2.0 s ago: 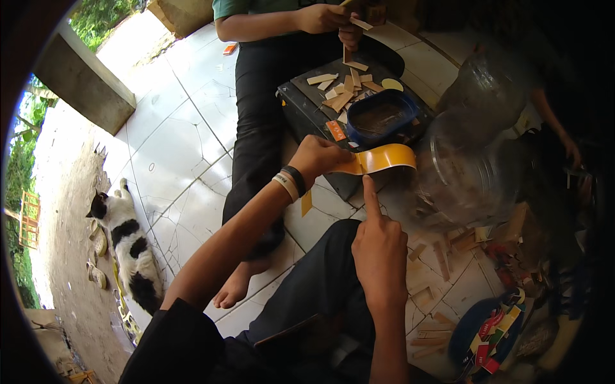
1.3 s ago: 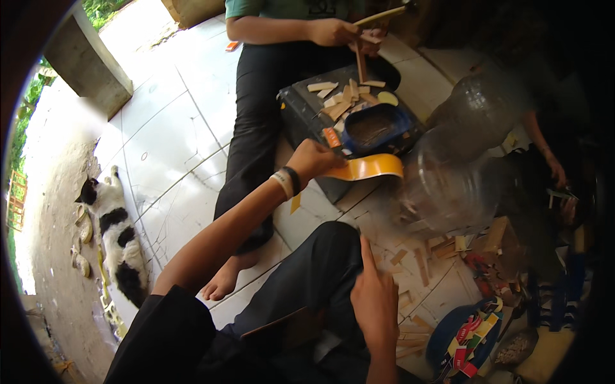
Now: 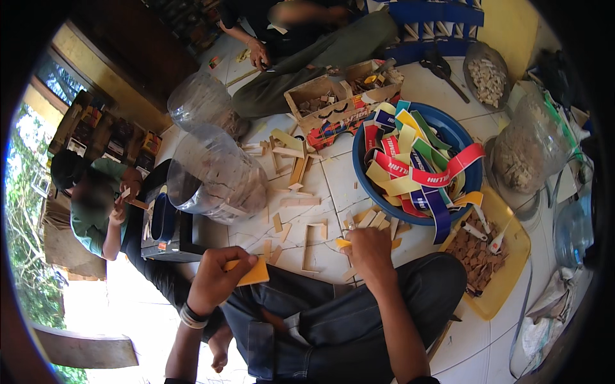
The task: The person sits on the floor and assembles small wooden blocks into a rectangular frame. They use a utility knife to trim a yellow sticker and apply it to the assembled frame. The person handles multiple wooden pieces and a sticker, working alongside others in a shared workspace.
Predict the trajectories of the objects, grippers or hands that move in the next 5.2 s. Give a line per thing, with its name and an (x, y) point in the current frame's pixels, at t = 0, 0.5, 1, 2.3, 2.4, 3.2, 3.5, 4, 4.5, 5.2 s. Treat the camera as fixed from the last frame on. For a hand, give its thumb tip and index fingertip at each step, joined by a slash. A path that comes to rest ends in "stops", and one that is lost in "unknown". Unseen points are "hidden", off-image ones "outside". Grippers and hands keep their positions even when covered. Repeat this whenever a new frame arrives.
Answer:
yellow BISMILLAH sticker: (250, 272) (309, 243) (333, 240) (333, 243) (333, 243) (334, 244) (332, 244) stops
left hand: (256, 258)/(254, 263) (301, 226)/(303, 229) (311, 227)/(319, 226) (309, 233)/(310, 228) (309, 233)/(310, 228) (305, 232)/(310, 229) (306, 235)/(309, 231) stops
right hand: (343, 247)/(350, 234) (318, 238)/(314, 227) (333, 227)/(329, 221) (329, 230)/(326, 224) stops

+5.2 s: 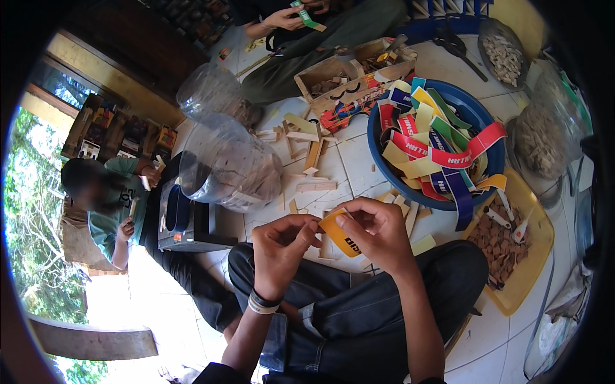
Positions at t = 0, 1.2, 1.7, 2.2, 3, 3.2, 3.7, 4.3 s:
yellow BISMILLAH sticker: (341, 233) (365, 180) (397, 159) (289, 218) (218, 167) (196, 187) (148, 260) (82, 341)
pale yellow sticker backing paper: hidden (285, 197) (295, 249) (295, 249) (295, 249) (295, 249) (295, 249) hidden
small wooden frame: (323, 248) (323, 248) (323, 248) (323, 248) (323, 248) (317, 235) (304, 234) hidden
left hand: (314, 224)/(317, 220) (250, 213)/(256, 214) (251, 233)/(242, 225) (306, 218)/(293, 207) (208, 193)/(206, 188) (183, 211)/(184, 207) (139, 280)/(137, 268) (91, 359)/(86, 347)
right hand: (339, 220)/(336, 212) (417, 175)/(408, 173) (403, 171)/(407, 172) (294, 204)/(308, 207) (313, 240)/(334, 230) (316, 257)/(332, 243) (323, 237)/(336, 229) (344, 206)/(351, 199)

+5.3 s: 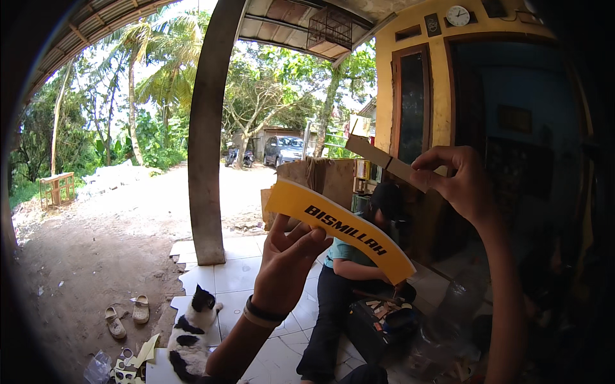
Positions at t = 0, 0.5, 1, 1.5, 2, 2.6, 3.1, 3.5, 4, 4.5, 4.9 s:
yellow BISMILLAH sticker: (342, 227) (359, 203) (359, 206) (360, 208) (362, 212) (362, 215) (362, 215) (360, 217) (349, 219) (352, 221) (343, 208)
small wooden frame: (386, 161) (374, 195) hidden hidden hidden hidden hidden hidden hidden hidden (347, 210)
left hand: (315, 231)/(307, 201) (326, 212)/(325, 196) (328, 215)/(326, 199) (327, 217)/(326, 203) (329, 218)/(328, 205) (330, 219)/(329, 207) (331, 217)/(328, 206) (330, 218)/(325, 207) (318, 218)/(312, 207) (311, 224)/(323, 208) (308, 220)/(315, 202)
right hand: (413, 180)/(415, 172) (377, 202)/(378, 195) (383, 210)/(384, 202) (386, 213)/(387, 204) (388, 217)/(389, 209) (387, 223)/(388, 211) (389, 224)/(388, 215) (387, 226)/(386, 219) (377, 232)/(375, 220) (376, 238)/(381, 219) (413, 225)/(406, 218)

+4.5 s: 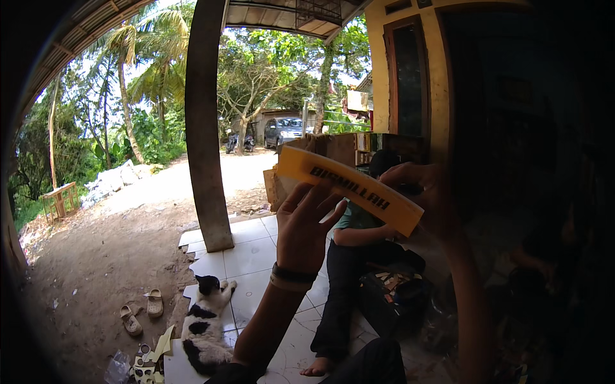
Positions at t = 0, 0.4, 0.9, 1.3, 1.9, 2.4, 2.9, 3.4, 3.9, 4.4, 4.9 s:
yellow BISMILLAH sticker: (351, 186) (340, 173) (338, 173) (339, 174) (342, 174) (341, 174) (338, 175) stops
right hand: (377, 201)/(380, 182) (412, 185)/(406, 179) (397, 185)/(396, 186) (398, 186)/(397, 186) (401, 185)/(401, 185) (401, 189)/(400, 187) (396, 192)/(395, 190) (393, 191)/(392, 191) (391, 196)/(391, 194) stops

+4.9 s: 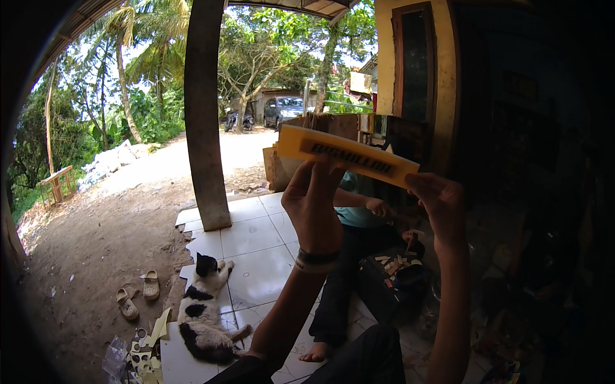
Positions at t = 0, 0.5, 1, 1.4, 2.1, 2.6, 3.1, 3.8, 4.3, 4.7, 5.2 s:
yellow BISMILLAH sticker: (348, 156) (350, 156) (352, 157) (353, 156) (353, 159) (350, 158) (349, 156) (341, 157) (337, 160) stops
small wooden frame: (350, 156) (351, 157) (353, 158) (354, 157) (355, 161) (351, 160) (351, 158) (343, 159) (339, 162) stops
left hand: (319, 164)/(328, 156) (325, 166)/(331, 155) (330, 164)/(335, 154) (327, 162)/(334, 153) (329, 163)/(336, 155) (323, 161)/(332, 152) (320, 158)/(330, 150) (312, 160)/(321, 152) (309, 168)/(314, 153) (305, 167)/(313, 157) (307, 163)/(314, 154)
right hand: (408, 180)/(405, 179) (409, 180)/(407, 181) (412, 184)/(409, 183) (412, 182)/(410, 182) (411, 188)/(408, 187) (409, 187)/(405, 187) (408, 187)/(404, 186) (400, 183)/(399, 182) (395, 184)/(394, 183) stops

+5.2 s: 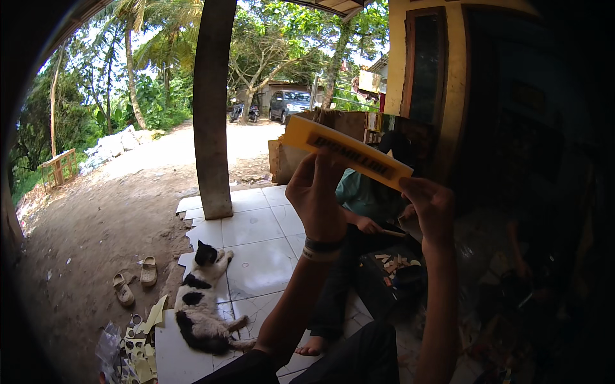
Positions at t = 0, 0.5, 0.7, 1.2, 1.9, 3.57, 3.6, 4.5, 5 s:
yellow BISMILLAH sticker: (347, 154) (351, 154) (352, 153) (353, 156) (356, 159) (429, 337) (430, 339) (458, 369) (469, 383)
left hand: (322, 155)/(328, 147) (327, 153)/(334, 147) (326, 152)/(335, 147) (326, 153)/(336, 149) (333, 160)/(340, 152) (431, 320)/(429, 325) (431, 324)/(429, 329) (427, 361)/(427, 360) (401, 368)/(401, 372)
right hand: (401, 182)/(401, 181) (404, 185)/(402, 184) (404, 186)/(402, 184) (404, 190)/(402, 188) (408, 190)/(405, 191) (422, 347)/(426, 340) (424, 350)/(428, 345) (452, 376)/(454, 377) outside

